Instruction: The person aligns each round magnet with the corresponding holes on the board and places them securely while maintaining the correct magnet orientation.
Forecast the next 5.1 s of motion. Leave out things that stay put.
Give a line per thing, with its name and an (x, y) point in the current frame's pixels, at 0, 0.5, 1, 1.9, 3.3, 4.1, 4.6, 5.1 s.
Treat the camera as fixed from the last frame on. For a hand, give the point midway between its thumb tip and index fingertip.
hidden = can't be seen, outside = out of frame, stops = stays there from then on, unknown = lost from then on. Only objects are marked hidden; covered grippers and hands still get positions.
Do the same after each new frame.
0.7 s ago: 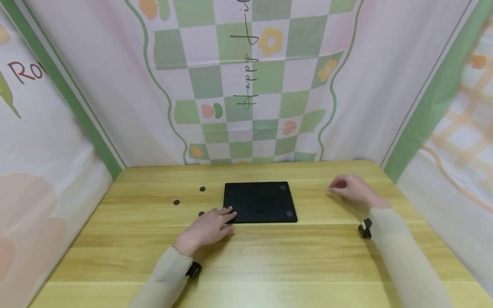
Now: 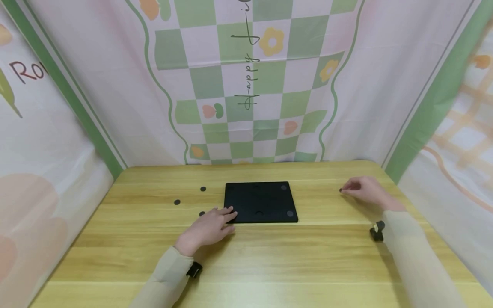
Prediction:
small round black magnet: (341, 190) (341, 190) (342, 190) (341, 189) (341, 189) (341, 188) (336, 188) (332, 186)
right hand: (353, 192) (356, 191) (354, 191) (353, 191) (353, 191) (352, 191) (348, 190) (342, 189)

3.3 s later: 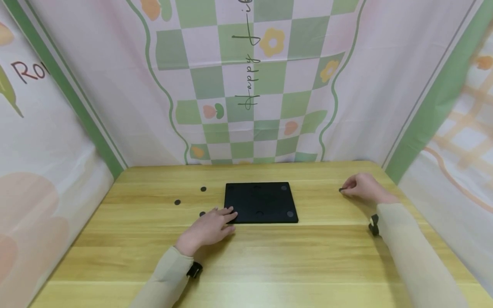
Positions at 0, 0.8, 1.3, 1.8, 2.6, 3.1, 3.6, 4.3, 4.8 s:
small round black magnet: (341, 189) (341, 189) (337, 188) (332, 187) (322, 185) (316, 185) (309, 185) (301, 184) (294, 184)
right hand: (353, 192) (353, 192) (348, 190) (343, 189) (334, 188) (327, 187) (321, 186) (312, 185) (306, 185)

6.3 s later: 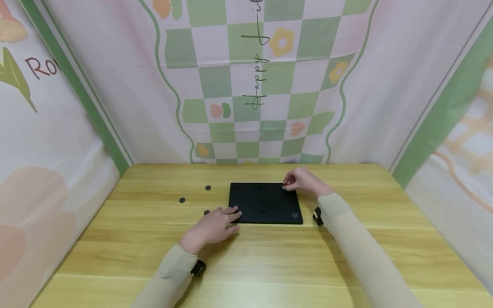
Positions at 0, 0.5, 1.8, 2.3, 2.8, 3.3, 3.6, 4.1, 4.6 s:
small round black magnet: (283, 185) (278, 184) (268, 185) (265, 185) (263, 187) stops
right hand: (294, 187) (290, 186) (278, 187) (276, 187) stops

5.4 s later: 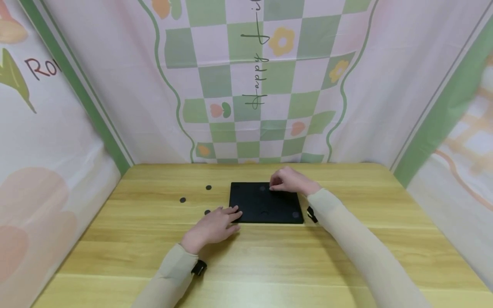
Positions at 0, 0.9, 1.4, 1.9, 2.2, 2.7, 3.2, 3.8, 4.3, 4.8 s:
right hand: (280, 189) (292, 193) (298, 202) (300, 210) (299, 214) (300, 217) stops

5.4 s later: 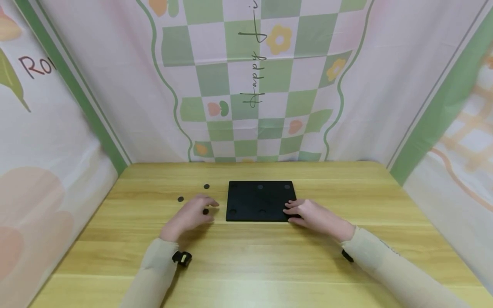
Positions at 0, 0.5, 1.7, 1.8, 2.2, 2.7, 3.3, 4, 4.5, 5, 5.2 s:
small round black magnet: (206, 211) (206, 211) (206, 211) (206, 211) (206, 211) (207, 211) (210, 210) (217, 210) (222, 209) (229, 209) (231, 209)
left hand: (227, 213) (221, 213) (217, 213) (217, 213) (217, 213) (218, 213) (222, 212) (228, 212) (233, 211) (239, 210) (242, 210)

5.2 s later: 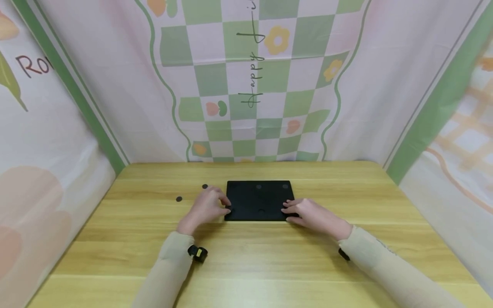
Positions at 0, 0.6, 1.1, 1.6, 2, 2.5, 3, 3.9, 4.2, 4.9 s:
small round black magnet: (230, 209) (237, 207) (241, 207) (247, 208) (251, 208) (256, 209) (259, 209) stops
left hand: (241, 209) (248, 208) (252, 208) (258, 209) (261, 210) (266, 210) (270, 210) unknown

